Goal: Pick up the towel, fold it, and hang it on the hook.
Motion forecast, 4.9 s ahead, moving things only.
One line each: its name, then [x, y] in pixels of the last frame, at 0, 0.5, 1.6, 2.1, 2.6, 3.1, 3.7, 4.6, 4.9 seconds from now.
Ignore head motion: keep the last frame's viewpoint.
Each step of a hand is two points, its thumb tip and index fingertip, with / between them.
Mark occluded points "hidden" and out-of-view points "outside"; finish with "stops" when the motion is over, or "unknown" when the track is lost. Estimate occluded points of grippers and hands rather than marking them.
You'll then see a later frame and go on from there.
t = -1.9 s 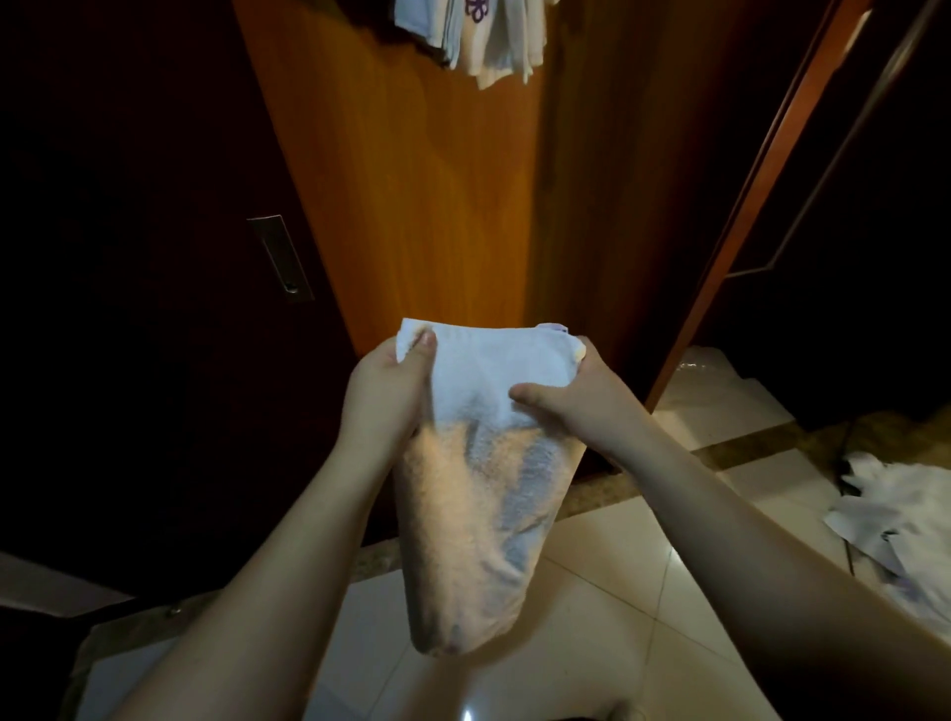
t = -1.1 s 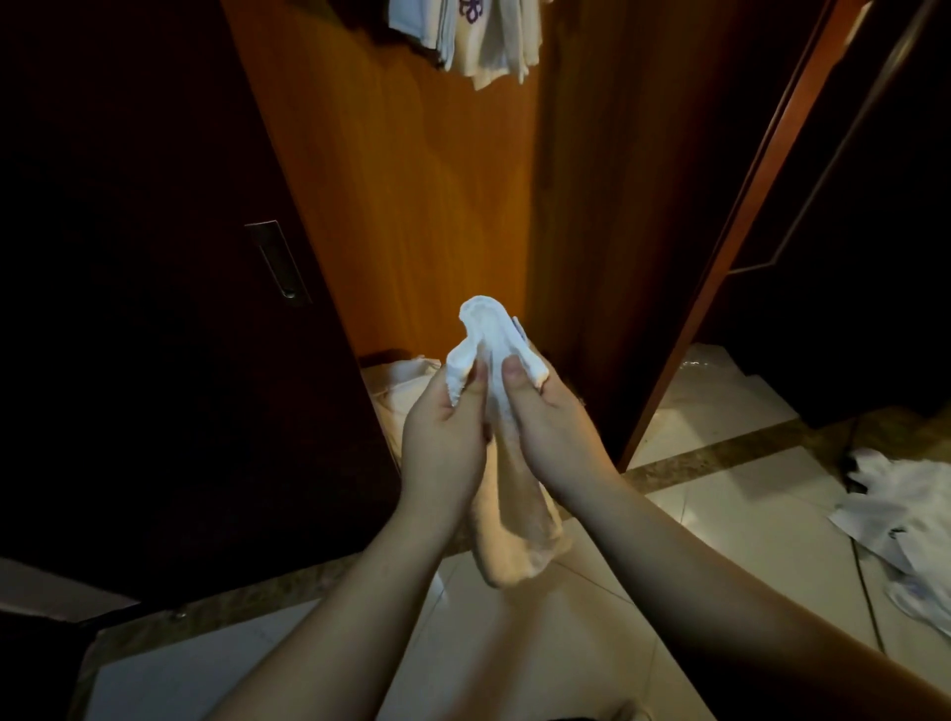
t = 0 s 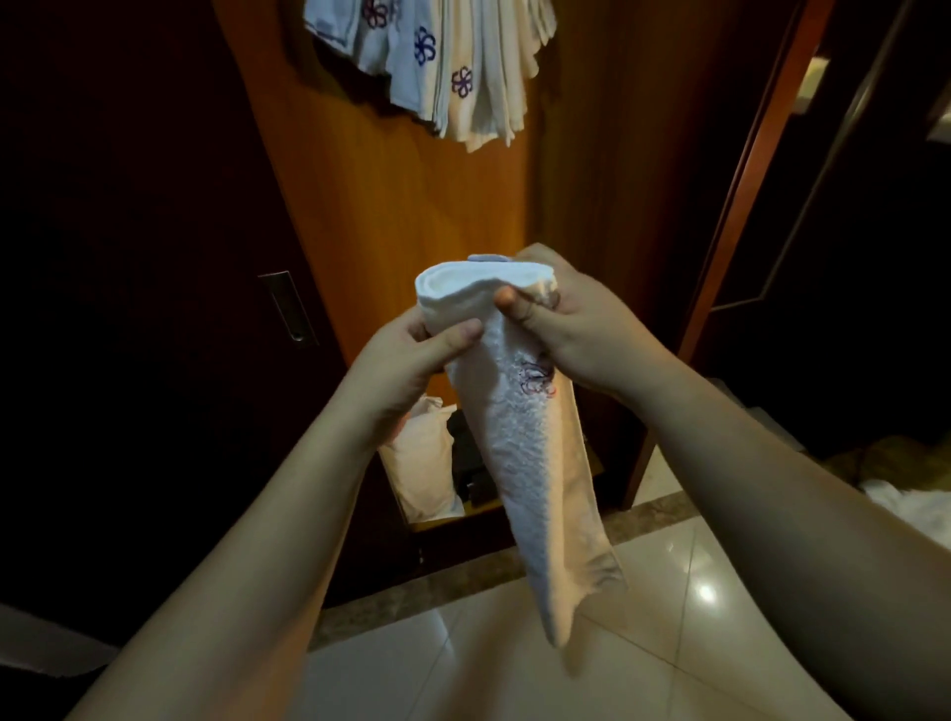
white towel with red flower: [523, 424] [519, 392] [477, 324] [501, 326] [509, 331] [494, 346] [529, 402] [563, 208] [579, 199]
left hand: [481, 328]/[480, 303] [497, 230]/[514, 227] [448, 102]/[455, 112] [442, 81]/[449, 83] [448, 83]/[462, 95] [448, 105]/[443, 115] [471, 191]/[461, 208] [485, 336]/[490, 305] [413, 368]/[416, 379]
right hand: [491, 282]/[473, 273] [575, 317]/[518, 324] [525, 314]/[500, 330] [563, 294]/[535, 314] [518, 390]/[508, 381] [521, 413]/[511, 416] [550, 428]/[527, 437] [591, 139]/[591, 162] [647, 109]/[648, 135]

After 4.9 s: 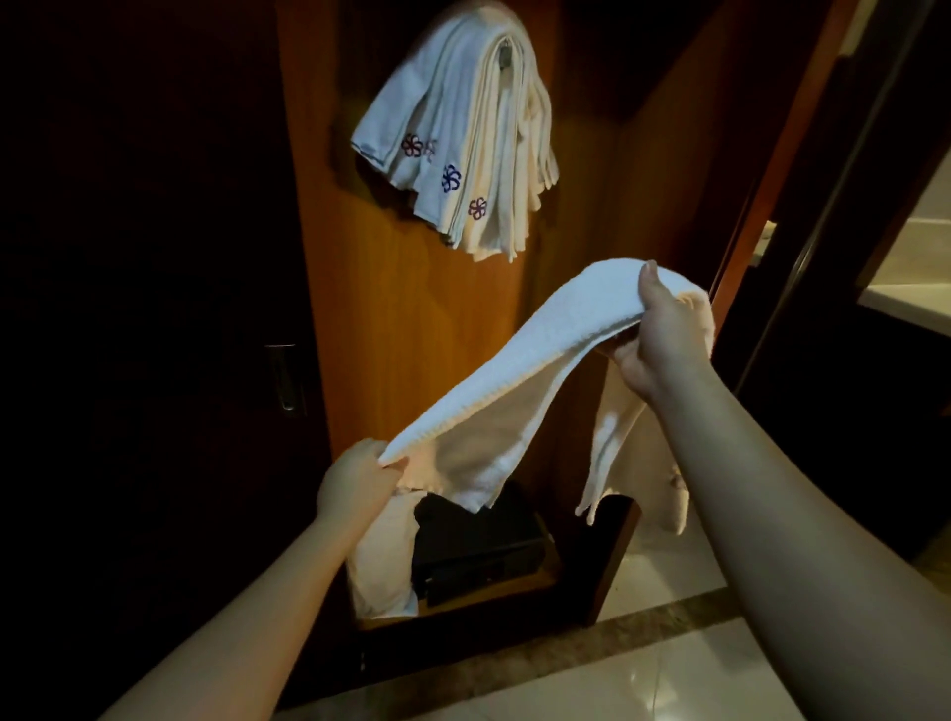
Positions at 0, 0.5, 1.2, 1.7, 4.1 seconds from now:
white towel with red flower: [572, 327] [516, 310] [514, 362] [544, 339] [499, 125]
left hand: [400, 456]/[402, 467] [330, 358]/[335, 357] [302, 434]/[321, 452] [431, 501]/[440, 480] [333, 59]/[371, 88]
right hand: [633, 270]/[633, 286] [675, 248]/[646, 262] [661, 294]/[614, 303] [658, 264]/[607, 270] [662, 141]/[645, 161]

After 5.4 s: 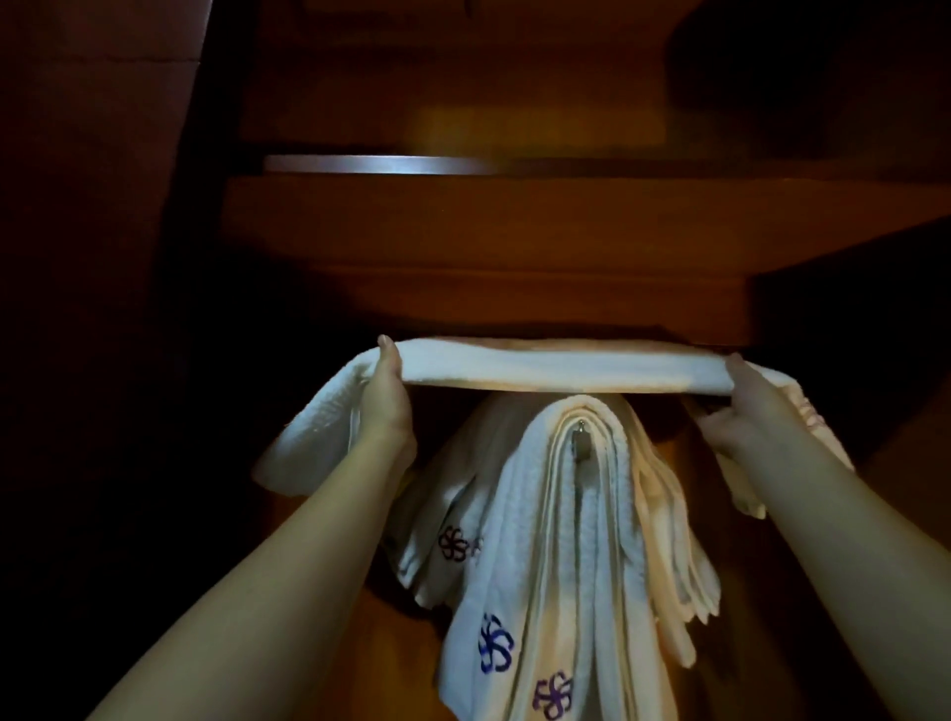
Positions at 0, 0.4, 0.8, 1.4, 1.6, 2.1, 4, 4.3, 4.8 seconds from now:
white towel with red flower: [553, 364] [539, 363] [557, 367] [564, 368] [562, 367] [559, 369] [571, 371] stops
left hand: [387, 331]/[415, 355] [382, 341]/[402, 365] [424, 360]/[447, 385] [429, 385]/[451, 404] [411, 378]/[425, 400] [429, 379]/[440, 392] [421, 526]/[444, 557] [449, 612]/[464, 604] unknown
right hand: [716, 344]/[707, 368] [669, 341]/[664, 350] [692, 378]/[678, 388] [685, 395]/[643, 417] [684, 383]/[645, 401] [666, 391]/[652, 404] [697, 559]/[687, 577] [754, 653]/[734, 655] unknown

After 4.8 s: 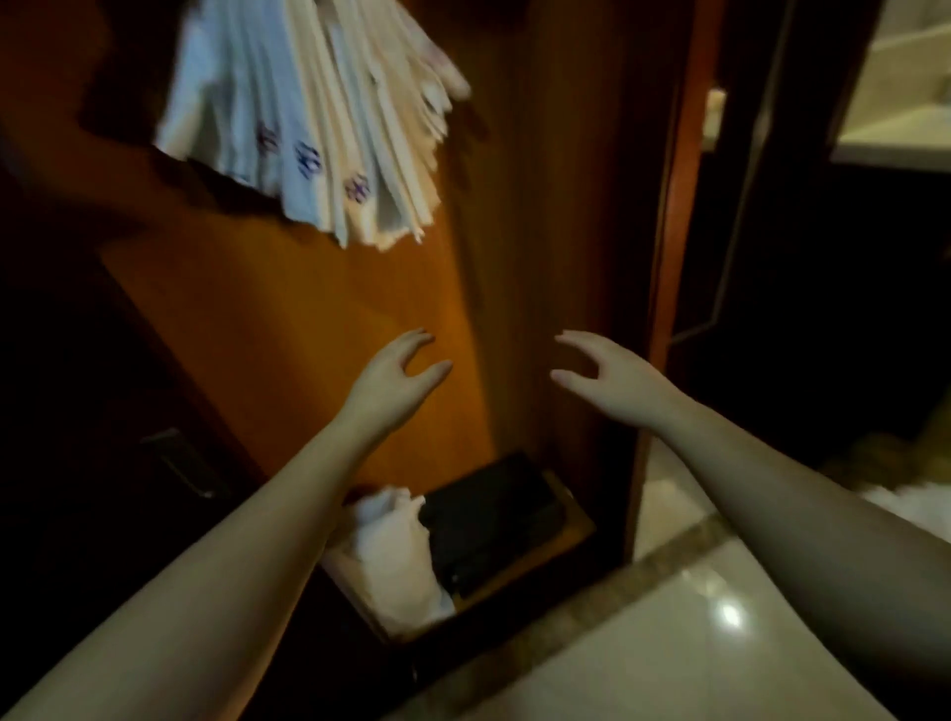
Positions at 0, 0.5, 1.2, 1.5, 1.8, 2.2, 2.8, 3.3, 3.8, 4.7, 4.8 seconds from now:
left hand: [449, 356]/[432, 327] [703, 538]/[689, 505] outside/[943, 539] outside outside/[950, 506] [946, 552]/[933, 555] outside outside/[948, 595] outside outside outside
right hand: [549, 372]/[554, 333] [798, 608]/[805, 567] outside outside outside outside outside outside outside outside outside

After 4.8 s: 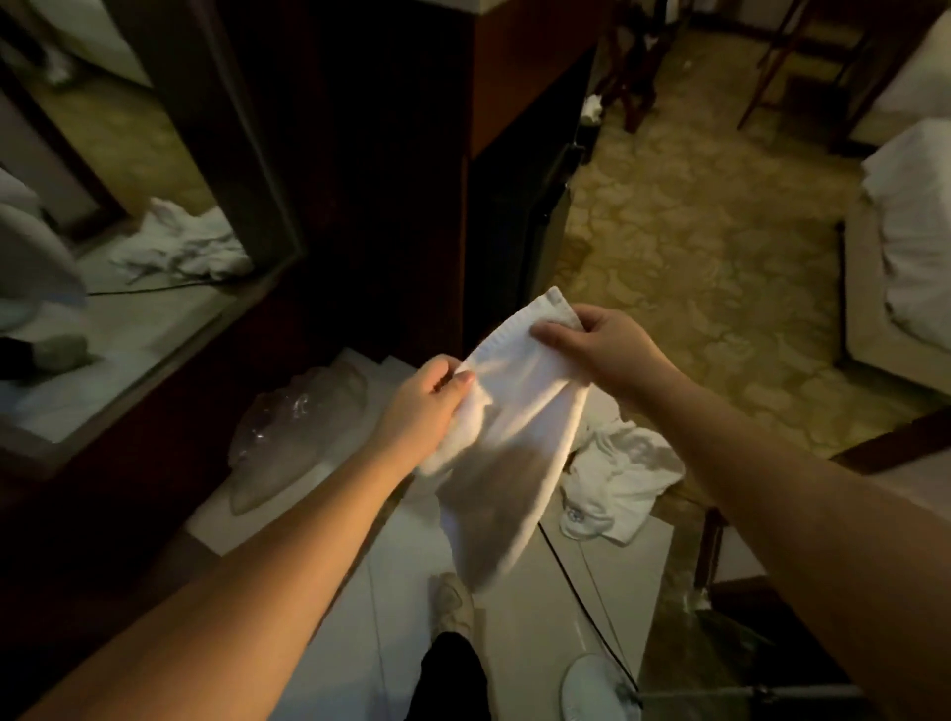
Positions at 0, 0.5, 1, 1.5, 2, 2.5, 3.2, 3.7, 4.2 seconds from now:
white towel with purple flower: [505, 439] [293, 586] outside hidden hidden hidden hidden hidden hidden
left hand: [466, 372]/[467, 386] outside unknown
right hand: [527, 324]/[528, 325] outside unknown

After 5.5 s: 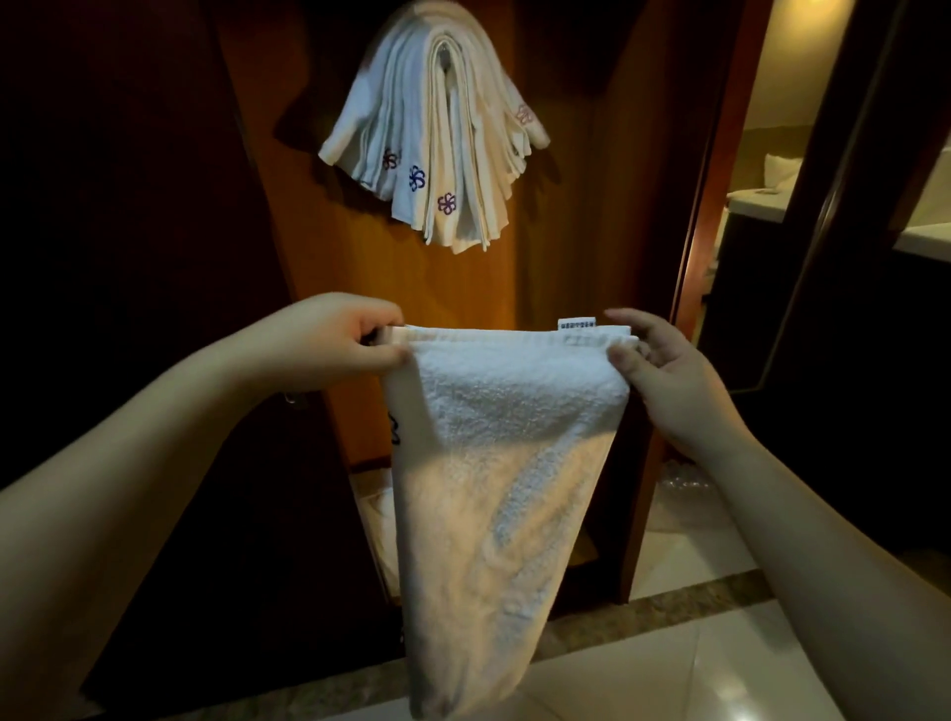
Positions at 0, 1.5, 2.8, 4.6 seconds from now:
white towel with purple flower: [498, 498] [496, 459] [496, 521] [520, 514]
left hand: [412, 351]/[382, 361] [430, 356]/[428, 342] [403, 409]/[425, 424] [475, 392]/[471, 375]
right hand: [606, 342]/[601, 309] [621, 276]/[599, 298] [545, 408]/[539, 419] [545, 391]/[522, 392]

